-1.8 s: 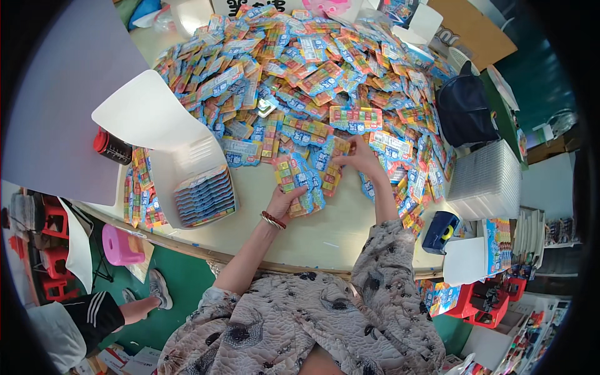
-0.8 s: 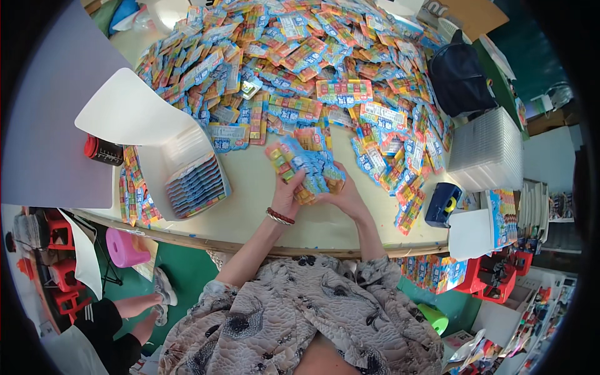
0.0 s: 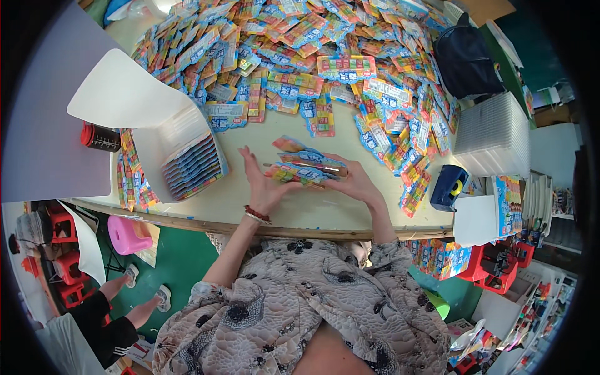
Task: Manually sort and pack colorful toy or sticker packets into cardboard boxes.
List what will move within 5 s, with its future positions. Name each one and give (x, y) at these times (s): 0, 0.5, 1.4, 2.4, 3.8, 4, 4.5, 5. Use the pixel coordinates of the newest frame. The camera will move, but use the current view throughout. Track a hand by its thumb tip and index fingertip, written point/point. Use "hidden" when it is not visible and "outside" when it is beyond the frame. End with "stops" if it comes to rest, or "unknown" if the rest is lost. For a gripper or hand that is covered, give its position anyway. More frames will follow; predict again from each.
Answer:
stack of colorful packets: (306, 165) (302, 175) (293, 178) stops
colorful blister packet: (346, 67) (346, 67) (346, 67) (346, 67) (406, 61) hidden hidden hidden
blue-edged blister packet: (387, 94) (387, 94) (387, 94) (387, 94) (387, 94) (382, 88) (395, 85) hidden
left hand: (300, 187)/(245, 145) (289, 194)/(267, 143) (285, 191)/(263, 144) (285, 190)/(275, 164) stops
right hand: (326, 184)/(322, 155) (326, 184)/(326, 152) (325, 178)/(324, 155) (331, 151)/(329, 146) (406, 73)/(405, 57) (380, 94)/(382, 71) (397, 105)/(393, 83) (393, 102)/(383, 82)

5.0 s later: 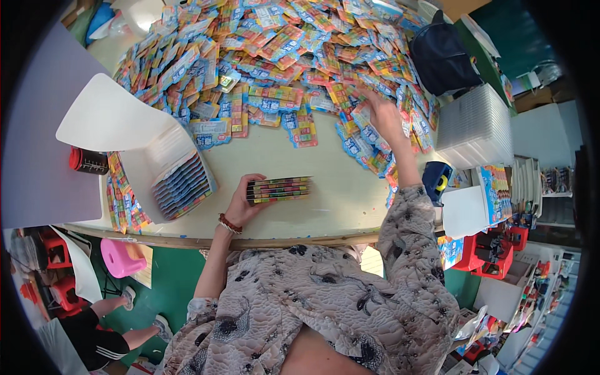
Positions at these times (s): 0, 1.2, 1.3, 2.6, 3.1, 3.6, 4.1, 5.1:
colorful blister packet: (345, 99) (345, 99) (345, 99) (340, 96) (293, 139) hidden hidden hidden
colorful blister packet: hidden hidden hidden hidden (317, 80) (323, 80) (294, 124) hidden
left hand: (273, 204)/(262, 180) (278, 202)/(239, 154) (277, 202)/(243, 154) (279, 203)/(256, 157) stops
right hand: (372, 106)/(361, 88) (283, 164)/(280, 162) (286, 156)/(283, 152) (324, 105)/(338, 97) (308, 140)/(310, 138) (327, 85)/(327, 76) (305, 148)/(299, 128) (357, 113)/(363, 98)

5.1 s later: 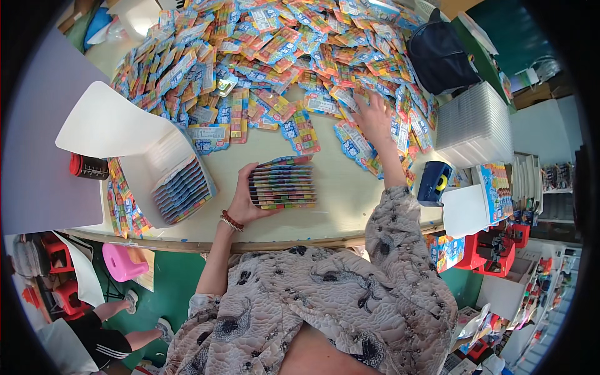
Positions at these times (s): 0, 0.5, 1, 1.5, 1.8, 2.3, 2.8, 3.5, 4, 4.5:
colorful blister packet: (349, 101) (324, 109) (286, 168) (288, 167) (287, 167) (289, 167) (299, 154) stops
left hand: (278, 209)/(257, 162) (283, 217)/(261, 177) (285, 222)/(251, 165) (281, 222)/(247, 163) (278, 221)/(248, 163) (279, 222)/(256, 162) (278, 222)/(258, 165) unknown
right hand: (356, 114)/(362, 99) (321, 126)/(326, 112) (312, 166)/(305, 165) (328, 187)/(323, 158) (326, 181)/(317, 159) (320, 168)/(314, 164) (324, 175)/(319, 167) (319, 191)/(317, 171) stops

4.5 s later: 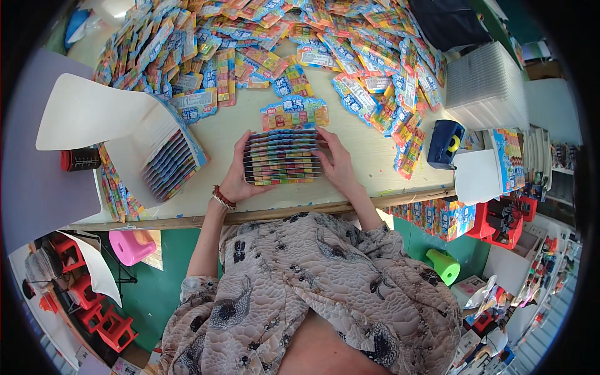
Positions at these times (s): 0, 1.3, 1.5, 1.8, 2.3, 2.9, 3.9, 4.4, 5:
cardboard display box with lid: (154, 153) (154, 153) (154, 153) (154, 153) (154, 153) (154, 153) (154, 153) (157, 149) (244, 140)
stack of colorful packets: (282, 157) (284, 156) (282, 158) (285, 158) (258, 165) (135, 135) (143, 129) (232, 119) (232, 119)
left hand: (276, 187)/(250, 130) (276, 186)/(249, 129) (274, 186)/(248, 131) (278, 186)/(256, 132) (226, 193)/(213, 156) (146, 156)/(119, 121) (156, 148)/(133, 121) (138, 168)/(124, 159) (208, 138)/(201, 120)
right hand: (316, 152)/(318, 127) (318, 152)/(319, 126) (320, 157)/(321, 123) (309, 178)/(298, 125) (286, 175)/(261, 131) (172, 133)/(143, 96) (163, 144)/(142, 110) (193, 127)/(191, 106) (293, 132)/(296, 102)

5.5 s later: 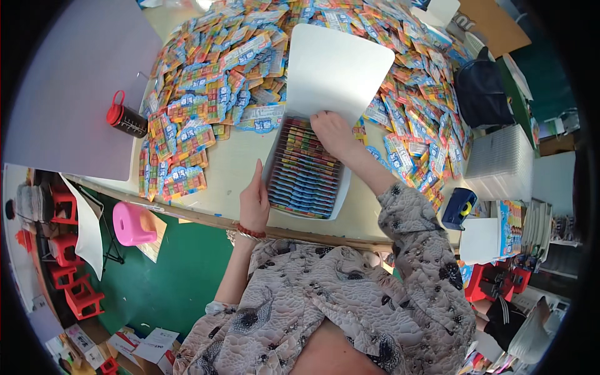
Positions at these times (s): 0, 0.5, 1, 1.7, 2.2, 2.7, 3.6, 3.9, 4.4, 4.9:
left hand: (265, 182)/(258, 158) (256, 180)/(257, 154) (281, 192)/(275, 162) (284, 208)/(280, 183) (313, 204)/(315, 183) (316, 215)/(314, 192) (275, 106)/(276, 96) (266, 150)/(277, 131) (283, 202)/(276, 162) (282, 207)/(282, 189)
right hand: (322, 129)/(319, 126) (289, 121)/(288, 118) (284, 136)/(280, 132) (337, 158)/(338, 152) (330, 169)/(337, 163) (318, 177)/(350, 154) (335, 112)/(332, 105) (347, 157)/(339, 142) (336, 203)/(337, 168) (344, 207)/(338, 192)

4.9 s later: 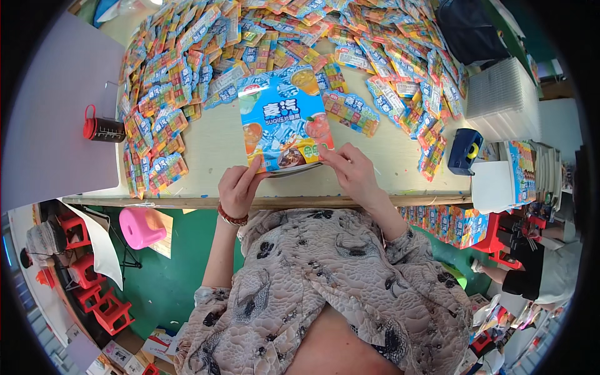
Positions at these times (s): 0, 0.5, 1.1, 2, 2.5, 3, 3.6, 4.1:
piece of clear tape: hidden hidden hidden (452, 178) (420, 155) (311, 166) (303, 172) (307, 167)
left hand: (265, 174)/(258, 155) (282, 179)/(278, 164) (281, 173)/(288, 162) (279, 169)/(285, 161) (292, 168)/(298, 157) (291, 173)/(308, 162) (300, 175)/(299, 146) (302, 167)/(302, 146)
right hand: (332, 163)/(320, 147) (336, 164)/(323, 154) (344, 166)/(348, 152) (455, 177)/(451, 179) (418, 157)/(414, 160) (311, 168)/(307, 173) (308, 172)/(303, 172) (313, 172)/(303, 173)

